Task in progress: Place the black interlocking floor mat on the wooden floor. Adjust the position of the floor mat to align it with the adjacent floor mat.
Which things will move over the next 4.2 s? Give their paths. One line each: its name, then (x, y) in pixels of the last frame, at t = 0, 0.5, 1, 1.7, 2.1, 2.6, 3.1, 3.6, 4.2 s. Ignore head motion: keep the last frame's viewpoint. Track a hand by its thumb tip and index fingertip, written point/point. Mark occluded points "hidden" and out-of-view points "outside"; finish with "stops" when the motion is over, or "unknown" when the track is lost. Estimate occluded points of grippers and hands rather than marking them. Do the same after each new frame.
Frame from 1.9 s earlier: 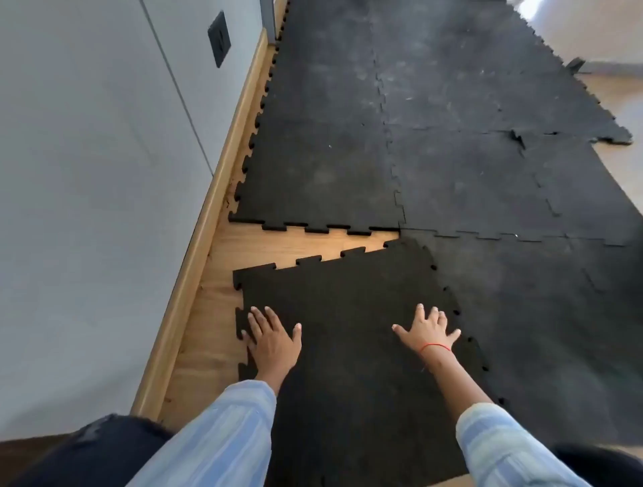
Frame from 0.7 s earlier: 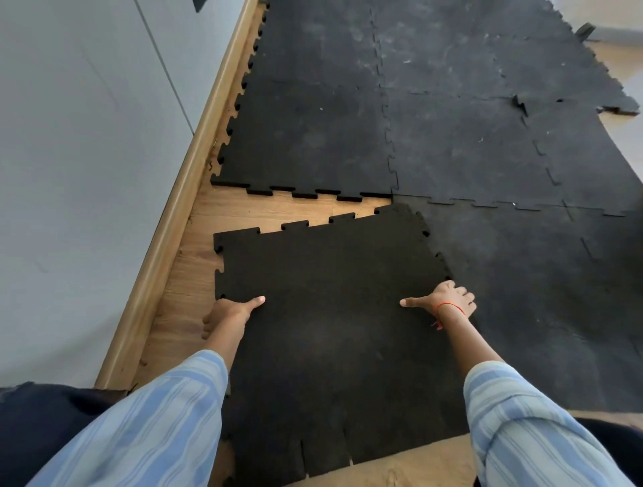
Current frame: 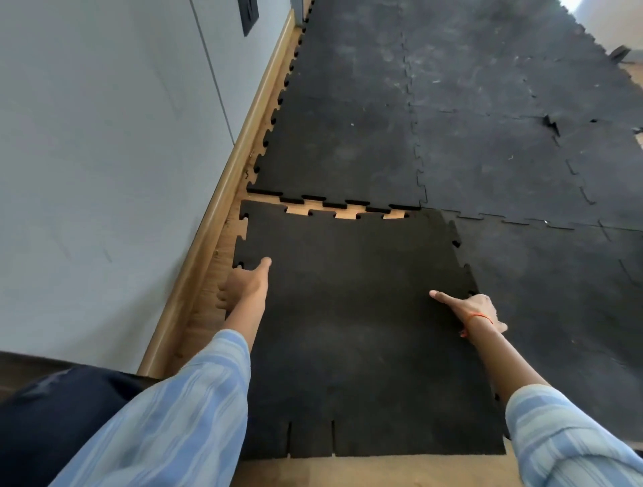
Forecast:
black interlocking floor mat: (357, 319) (322, 291) (314, 287) (322, 284) (325, 289) (326, 278) (325, 285) (326, 281) (327, 269)
left hand: (264, 257)/(232, 267) (279, 263)/(257, 247) (291, 332)/(292, 278) (333, 312)/(329, 268) (334, 304)/(330, 267) (287, 255)/(229, 232) (291, 257)/(241, 230) (310, 225)/(280, 205) (321, 225)/(317, 202)
right hand: (429, 287)/(462, 312) (392, 281)/(423, 283) (362, 368)/(376, 301) (369, 318)/(397, 278) (363, 305)/(385, 266) (364, 272)/(412, 235) (375, 275)/(412, 246) (349, 266)/(374, 235) (346, 252)/(364, 209)

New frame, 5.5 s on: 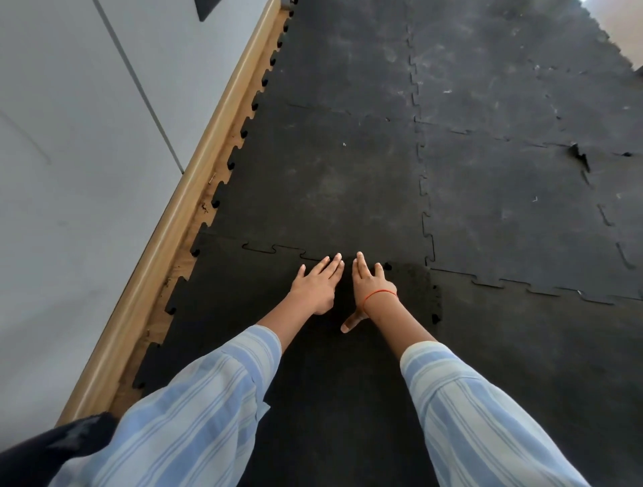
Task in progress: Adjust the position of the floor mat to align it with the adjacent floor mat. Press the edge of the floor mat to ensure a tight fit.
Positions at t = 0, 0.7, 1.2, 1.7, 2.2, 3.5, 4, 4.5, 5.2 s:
black interlocking floor mat: (296, 359) (301, 370) (296, 385) stops
left hand: (327, 292)/(340, 258) (352, 300)/(354, 267) (365, 302)/(363, 269) (370, 315)/(366, 281) (374, 322)/(368, 285) (381, 357)/(379, 320) (404, 396)/(414, 361) (409, 397)/(424, 365) (410, 397)/(424, 365)
right hand: (345, 331)/(356, 259) (369, 324)/(408, 266) (371, 320)/(416, 272) (395, 315)/(431, 287) (439, 311)/(443, 295) (415, 356)/(448, 334) (428, 418)/(457, 398) (425, 422)/(459, 401) (416, 485)/(448, 458)

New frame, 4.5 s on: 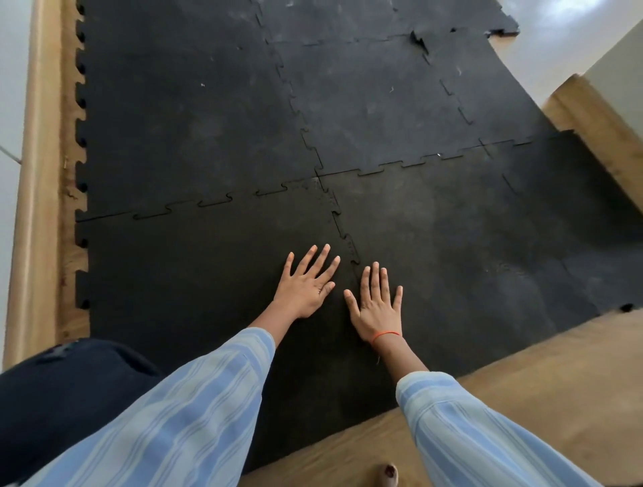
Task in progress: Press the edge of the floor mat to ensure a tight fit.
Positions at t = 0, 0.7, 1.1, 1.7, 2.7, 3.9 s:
left hand: (332, 280)/(337, 252) (333, 280)/(337, 252) (333, 276)/(337, 249) (323, 251)/(326, 227) (272, 231)/(248, 197) (187, 242)/(128, 215)
right hand: (348, 292)/(370, 267) (352, 335)/(372, 309) (345, 319)/(362, 291) (336, 271)/(344, 247) (278, 210)/(275, 187) (224, 220)/(225, 197)

